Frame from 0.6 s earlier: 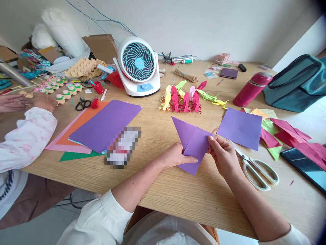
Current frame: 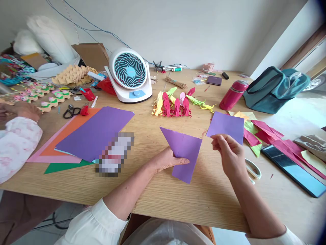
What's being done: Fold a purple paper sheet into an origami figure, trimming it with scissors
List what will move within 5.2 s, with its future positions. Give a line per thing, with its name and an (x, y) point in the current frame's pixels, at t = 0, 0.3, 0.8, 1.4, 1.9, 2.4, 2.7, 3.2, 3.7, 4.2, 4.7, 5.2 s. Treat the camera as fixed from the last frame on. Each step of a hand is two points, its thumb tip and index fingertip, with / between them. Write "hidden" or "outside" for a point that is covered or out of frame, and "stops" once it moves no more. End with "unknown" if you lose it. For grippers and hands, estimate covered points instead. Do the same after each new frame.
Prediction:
folded purple paper: (183, 151) (178, 144) (176, 143) (168, 135) (173, 134) (171, 135) (162, 131) (154, 127) (157, 129) (158, 130) stops
white-handled scissors: (252, 169) (252, 169) (235, 163) (200, 142) (200, 141) (200, 143) (199, 148) (190, 161) (189, 159) (189, 156) (190, 153) (192, 153)
left hand: (193, 163)/(191, 149) (188, 152)/(186, 146) (185, 149)/(185, 147) (178, 143)/(178, 137) (178, 136)/(182, 138) (181, 144)/(181, 143) (165, 133)/(168, 131) (155, 131)/(159, 123) (158, 132)/(164, 126) (160, 133)/(165, 129) (163, 136)/(170, 133) (161, 134)/(166, 129)
right hand: (218, 137)/(211, 139) (246, 164)/(245, 159) (237, 166)/(238, 165) (192, 148)/(192, 149) (187, 151)/(191, 148) (187, 152)/(189, 148) (193, 152)/(186, 156) (192, 162)/(181, 176) (192, 161)/(181, 173) (193, 156)/(181, 168) (194, 151)/(180, 166) (196, 149)/(180, 165)

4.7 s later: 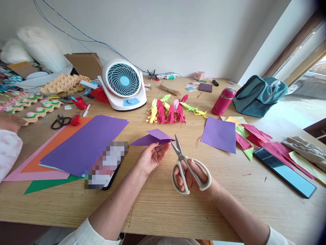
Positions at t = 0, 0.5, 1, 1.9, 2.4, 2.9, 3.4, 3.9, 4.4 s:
left hand: (159, 144)/(166, 140) (156, 142)/(161, 137) (165, 142)/(163, 142) (163, 139)/(162, 139) (164, 142)/(163, 139) (164, 142)/(161, 139) (162, 139)/(157, 144) (163, 139)/(155, 131) (161, 139)/(157, 138)
right hand: (190, 159)/(177, 176) (192, 157)/(177, 175) (188, 160)/(174, 177) (183, 168)/(174, 179) (182, 167)/(174, 179) (181, 171)/(174, 180) (181, 167)/(173, 178) stops

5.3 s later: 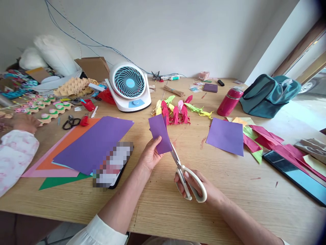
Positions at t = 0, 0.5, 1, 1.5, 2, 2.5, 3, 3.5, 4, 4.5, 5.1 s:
folded purple paper: (160, 133) (159, 134) (158, 134) (157, 133) (157, 133) (158, 134) (158, 134) (158, 134) (155, 136) (153, 136) (157, 139)

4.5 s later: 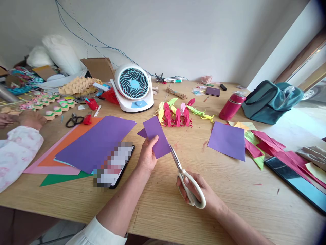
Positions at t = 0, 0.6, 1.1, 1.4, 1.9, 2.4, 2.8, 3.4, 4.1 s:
folded purple paper: (156, 137) (159, 140) (160, 140) (161, 140) stops

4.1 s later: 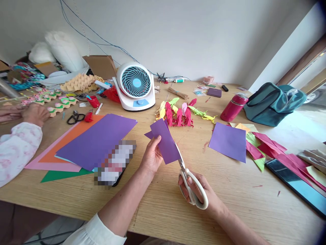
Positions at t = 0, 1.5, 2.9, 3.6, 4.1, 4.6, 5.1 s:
folded purple paper: (165, 140) (167, 143) (170, 145) (170, 145) (171, 146) (171, 146) (173, 148)
left hand: (161, 135)/(162, 133) (165, 138)/(165, 135) (169, 141)/(169, 139) (168, 139)/(170, 138) (169, 140)/(171, 138) (168, 140)/(170, 138) (171, 141)/(173, 139)
right hand: (186, 176)/(179, 186) (187, 175)/(180, 186) (189, 174)/(181, 184) (190, 174)/(180, 185) (190, 173)/(180, 184) stops

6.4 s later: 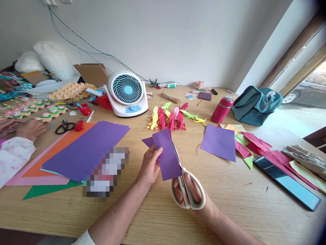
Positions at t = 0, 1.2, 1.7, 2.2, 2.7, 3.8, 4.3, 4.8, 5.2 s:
folded purple paper: (166, 153) (158, 151) (169, 177) (162, 165) (166, 165) (186, 149) (176, 158) (155, 149) (152, 148)
white-handled scissors: (183, 174) (200, 160) (205, 155) (205, 156) (204, 159) (220, 155) (208, 157) (188, 180) (185, 186)
left hand: (164, 147)/(166, 145) (158, 144)/(158, 146) (169, 152)/(171, 172) (159, 146)/(168, 161) (166, 151)/(172, 160) (177, 159)/(175, 150) (176, 155)/(176, 148) (151, 141)/(153, 138) (149, 141)/(151, 138)
right hand: (185, 174)/(174, 187) (196, 165)/(189, 164) (193, 162)/(194, 156) (191, 168)/(193, 160) (189, 170)/(193, 158) (204, 156)/(208, 156) (191, 162)/(197, 158) (191, 181)/(179, 190) (188, 188)/(180, 201)

